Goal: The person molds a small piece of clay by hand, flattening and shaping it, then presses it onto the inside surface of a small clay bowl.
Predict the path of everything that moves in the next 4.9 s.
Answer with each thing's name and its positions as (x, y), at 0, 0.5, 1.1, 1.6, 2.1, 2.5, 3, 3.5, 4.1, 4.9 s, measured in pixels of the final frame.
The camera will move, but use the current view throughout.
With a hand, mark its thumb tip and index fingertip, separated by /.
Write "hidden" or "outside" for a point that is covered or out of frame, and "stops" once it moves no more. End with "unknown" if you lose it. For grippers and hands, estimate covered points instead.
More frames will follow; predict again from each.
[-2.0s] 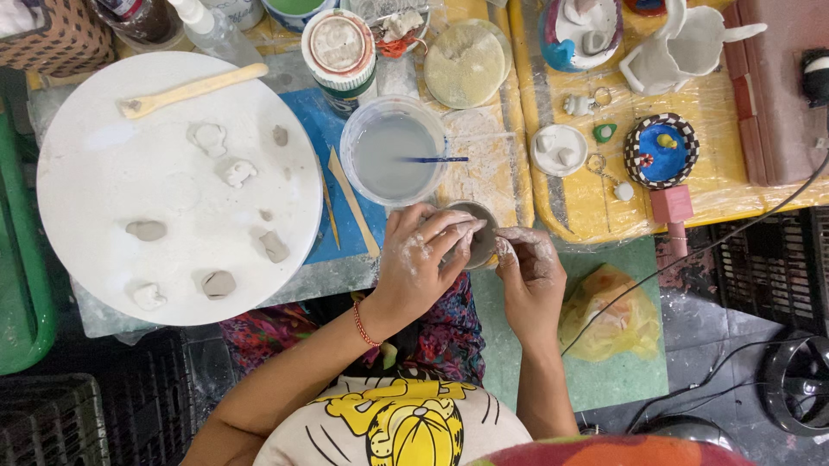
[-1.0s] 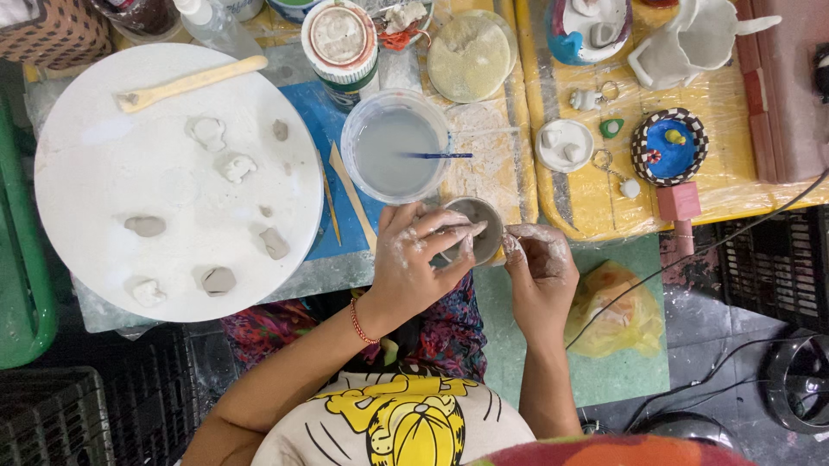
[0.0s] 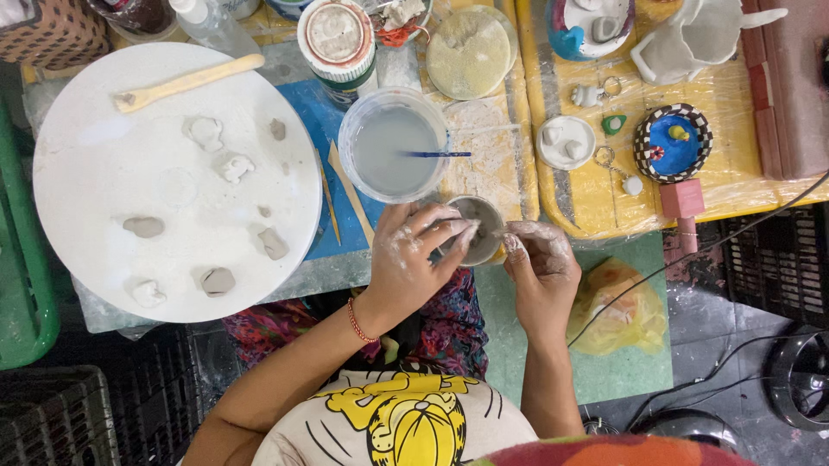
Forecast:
left hand: (467, 238)/(469, 225) (469, 248)/(475, 224) (464, 245)/(476, 227) (474, 252)/(477, 233) (471, 252)/(475, 235) (461, 248)/(477, 214) (458, 244)/(464, 192) (472, 257)/(477, 212) (466, 250)/(485, 229) (469, 258)/(468, 242)

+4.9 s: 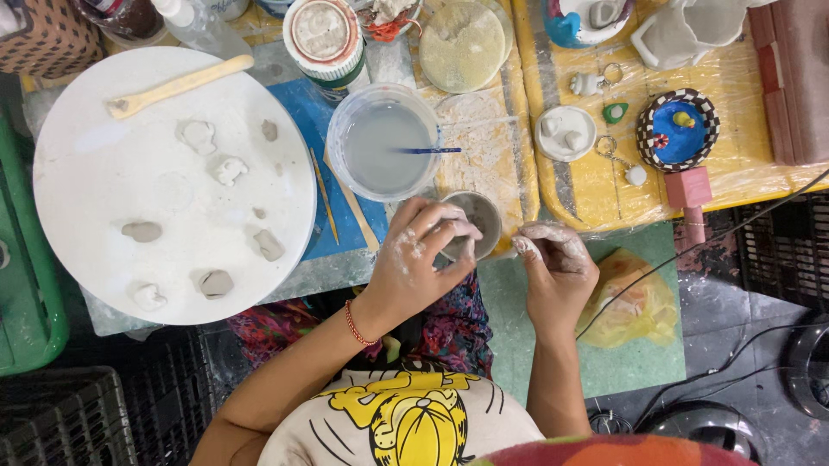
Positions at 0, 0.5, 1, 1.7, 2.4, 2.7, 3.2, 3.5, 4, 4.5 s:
left hand: (471, 252)/(469, 235) (465, 261)/(452, 246) (472, 244)/(453, 234) (459, 244)/(455, 232) (454, 238)/(459, 180) (462, 241)/(453, 179) (460, 234)/(460, 174) (470, 230)/(459, 165) (457, 243)/(453, 171) (478, 239)/(461, 179)

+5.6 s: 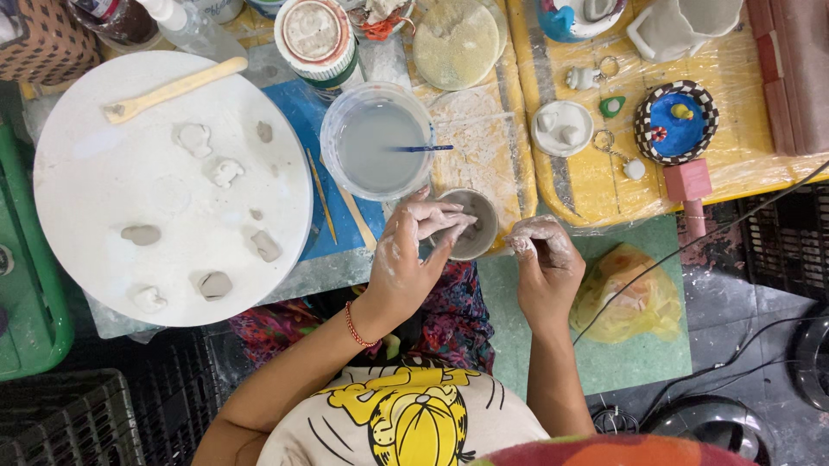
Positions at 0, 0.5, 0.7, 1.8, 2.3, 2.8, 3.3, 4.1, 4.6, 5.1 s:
left hand: (457, 231)/(439, 214) (457, 234)/(425, 227) (459, 236)/(426, 226) (456, 240)/(455, 201) (458, 246)/(456, 188) (448, 240)/(475, 203) (447, 244)/(469, 207) (454, 243)/(483, 203) (455, 241)/(475, 202) (450, 242)/(477, 207)

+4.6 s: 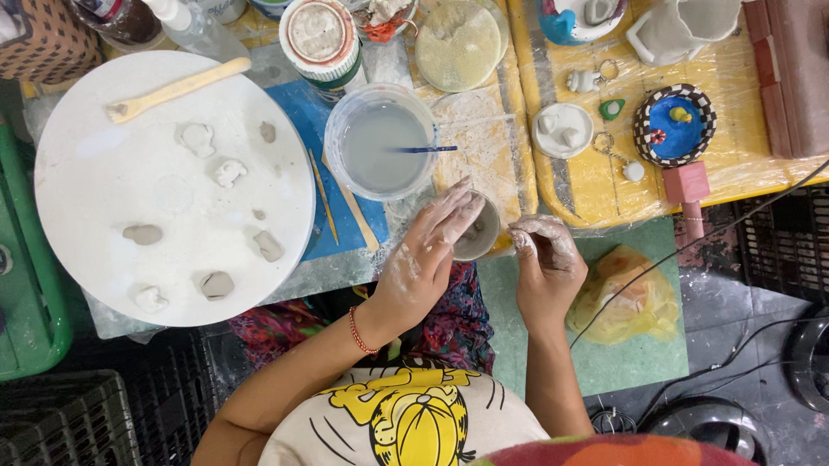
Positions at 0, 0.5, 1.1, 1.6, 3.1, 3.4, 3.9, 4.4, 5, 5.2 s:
left hand: (458, 241)/(479, 202) (454, 242)/(481, 206) (456, 247)/(475, 214) (465, 251)/(456, 243) (459, 254)/(448, 241) (461, 261)/(452, 241) (459, 255)/(455, 233) (466, 253)/(451, 241) (455, 244)/(471, 229) (463, 252)/(468, 236)

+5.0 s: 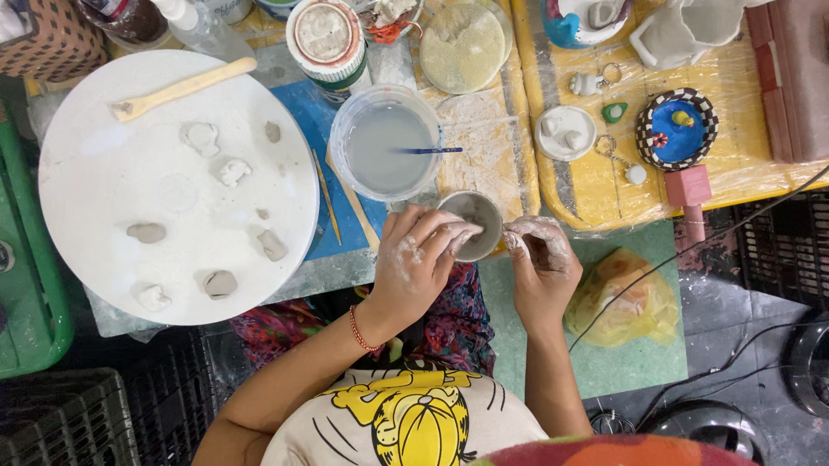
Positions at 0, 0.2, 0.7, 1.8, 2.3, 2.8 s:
left hand: (457, 243)/(474, 228) (466, 251)/(471, 235) (460, 247)/(479, 222) (472, 264)/(453, 250) (470, 259)/(457, 245) (467, 249)/(468, 235)

